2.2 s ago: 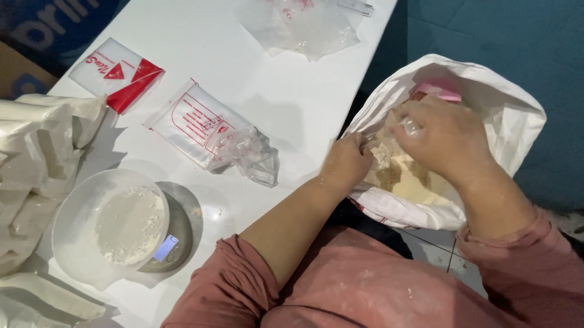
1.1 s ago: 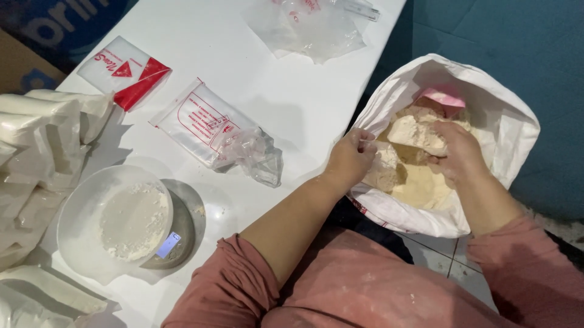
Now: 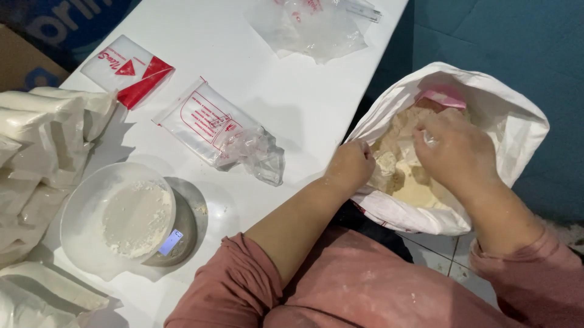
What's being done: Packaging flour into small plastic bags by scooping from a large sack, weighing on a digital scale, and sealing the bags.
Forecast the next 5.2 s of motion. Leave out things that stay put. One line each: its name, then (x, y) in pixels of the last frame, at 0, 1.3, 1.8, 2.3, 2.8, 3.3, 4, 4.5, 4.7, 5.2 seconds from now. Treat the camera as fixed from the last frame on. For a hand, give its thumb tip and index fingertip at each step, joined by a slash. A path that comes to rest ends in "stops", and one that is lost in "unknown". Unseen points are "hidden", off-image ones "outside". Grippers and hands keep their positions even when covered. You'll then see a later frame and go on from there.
small clear plastic bag of flour: (383, 166) (383, 167) (384, 162) (380, 163) (381, 164) (384, 166) (391, 157) (398, 171) (396, 170) (392, 164)
clear plastic scoop: (411, 138) (409, 150) (400, 134) (389, 143) (422, 139) (419, 171) (435, 157) (412, 119) (413, 119) (417, 134)
left hand: (368, 156)/(367, 157) (367, 144)/(371, 151) (377, 155)/(377, 146) (369, 152)/(368, 152) (363, 148)/(366, 151) (370, 146)/(371, 150) (373, 140)/(373, 146) (383, 164)/(381, 163) (380, 163)/(379, 162) (375, 147)/(376, 148)
right hand: (416, 134)/(421, 129) (417, 130)/(415, 134) (388, 140)/(395, 143) (387, 150)/(389, 149) (436, 118)/(435, 120) (409, 154)/(399, 166) (423, 140)/(412, 153) (409, 133)/(422, 121) (392, 141)/(404, 129) (431, 118)/(429, 127)

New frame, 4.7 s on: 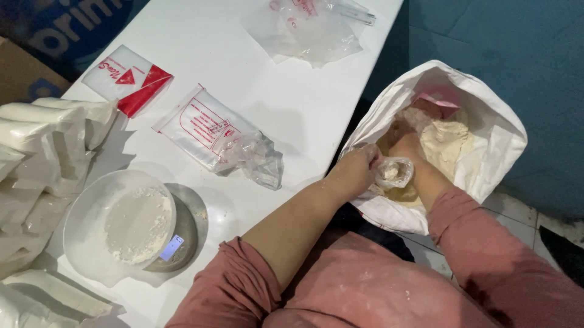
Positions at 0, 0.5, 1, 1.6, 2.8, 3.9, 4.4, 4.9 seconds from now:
small clear plastic bag of flour: (393, 172) (389, 166) (384, 171) (387, 170) (385, 163) (386, 169) (385, 162) (383, 155)
clear plastic scoop: (411, 121) (414, 136) (408, 156) (420, 146) (408, 175) (401, 151) (432, 145) (383, 181)
left hand: (378, 166)/(377, 164) (372, 150)/(373, 151) (374, 149)/(374, 151) (370, 150)/(374, 145) (373, 140)/(372, 141) (379, 150)/(379, 153) (371, 145)/(373, 147) (372, 144)/(372, 147)
right hand: (390, 143)/(402, 131) (427, 120)/(426, 129) (421, 134)/(424, 137) (432, 126)/(442, 123) (410, 174)/(412, 173) (396, 147)/(402, 142) (437, 137)/(444, 127) (377, 185)/(383, 171)

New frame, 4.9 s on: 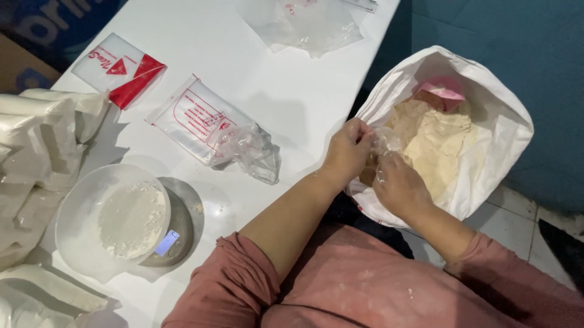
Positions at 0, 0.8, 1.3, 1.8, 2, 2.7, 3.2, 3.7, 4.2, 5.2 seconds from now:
small clear plastic bag of flour: (381, 148) (381, 155) (383, 152) (381, 154) (382, 145) (380, 154) (380, 148) (383, 151) (395, 151) (390, 155)
clear plastic scoop: (381, 173) (418, 151) (400, 138) (411, 165) (390, 171) (418, 150) (391, 142) (413, 169) stops
left hand: (370, 136)/(370, 139) (370, 135)/(373, 137) (374, 139)/(380, 131) (369, 134)/(378, 129) (370, 137)/(375, 126) (372, 139)/(376, 128) (372, 140)/(376, 121) (369, 136)/(375, 124) (373, 136)/(379, 121) (374, 139)/(373, 146)
right hand: (375, 178)/(381, 163) (433, 136)/(434, 137) (398, 135)/(403, 122) (416, 156)/(422, 151) (384, 173)/(389, 162) (438, 135)/(433, 134) (383, 142)/(390, 129) (412, 140)/(419, 144) (420, 132)/(418, 135) (415, 173)/(421, 161)

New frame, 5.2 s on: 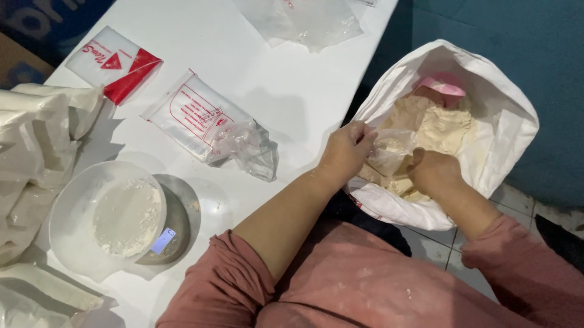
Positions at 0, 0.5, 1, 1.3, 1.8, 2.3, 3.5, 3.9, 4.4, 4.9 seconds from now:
small clear plastic bag of flour: (390, 153) (390, 154) (388, 151) (389, 154) (389, 158) (392, 152) (413, 161) (401, 162) (436, 138) (458, 143)
clear plastic scoop: (411, 164) (400, 182) (425, 166) (449, 140) (411, 136) (458, 126) hidden hidden hidden hidden
left hand: (373, 137)/(372, 144) (374, 137)/(374, 142) (369, 130)/(374, 126) (371, 135)/(377, 126) (381, 139)/(385, 126) (374, 139)/(382, 122) (392, 156)/(400, 127) (397, 157)/(402, 129) (453, 159)/(449, 145) (462, 179)/(435, 128)
right hand: (415, 171)/(421, 159) (394, 180)/(399, 172) (430, 147)/(428, 150) (463, 114)/(452, 121) (411, 120)/(430, 119) (454, 117)/(485, 103) (412, 173)/(411, 133) (387, 179)/(386, 165) (436, 141)/(420, 124) (481, 127)/(484, 109)

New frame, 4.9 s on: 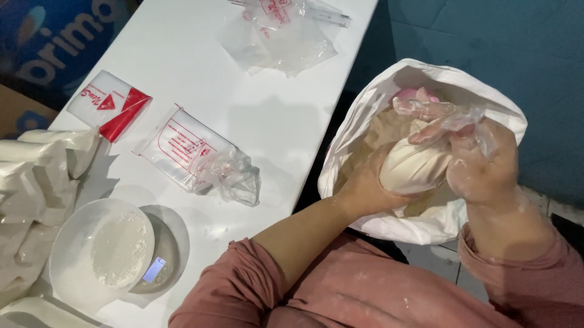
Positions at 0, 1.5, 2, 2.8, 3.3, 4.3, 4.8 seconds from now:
small clear plastic bag of flour: (420, 162) (390, 141) (126, 254) (103, 300) outside (116, 270) (53, 248)
left hand: (426, 198)/(404, 144) (367, 174)/(368, 120) (199, 271)/(148, 201) (63, 269)/(61, 269) (41, 299)/(37, 306) (64, 249)/(69, 264) outside
right hand: (436, 147)/(436, 130) (439, 91)/(408, 70) (72, 200)/(136, 187) (135, 223)/(122, 209) (95, 209)/(85, 214) (132, 174)/(122, 165) (48, 75)/(63, 80)

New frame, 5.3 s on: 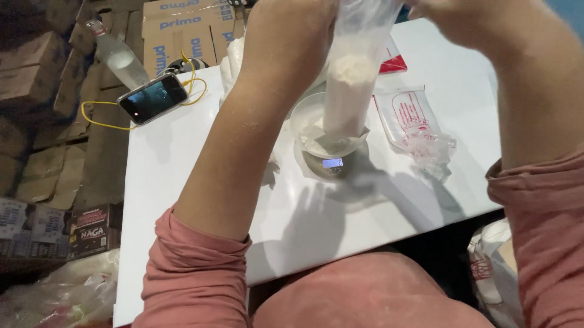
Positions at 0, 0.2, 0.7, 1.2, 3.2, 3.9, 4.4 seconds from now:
small clear plastic bag of flour: (351, 80) (340, 96) (340, 100) (341, 101) (348, 79) (364, 78) (419, 125)
left hand: (309, 42)/(312, 49) (307, 47)/(302, 57) (312, 52)/(321, 36) (336, 63)/(340, 52) (472, 143)/(478, 59) (373, 10)/(349, 45) (436, 55)/(425, 75)
right hand: (408, 15)/(399, 12) (374, 35)/(380, 40) (375, 49)/(371, 39) (370, 32)/(364, 39) (453, 81)/(458, 53) (389, 13)/(369, 28) (465, 45)/(446, 66)

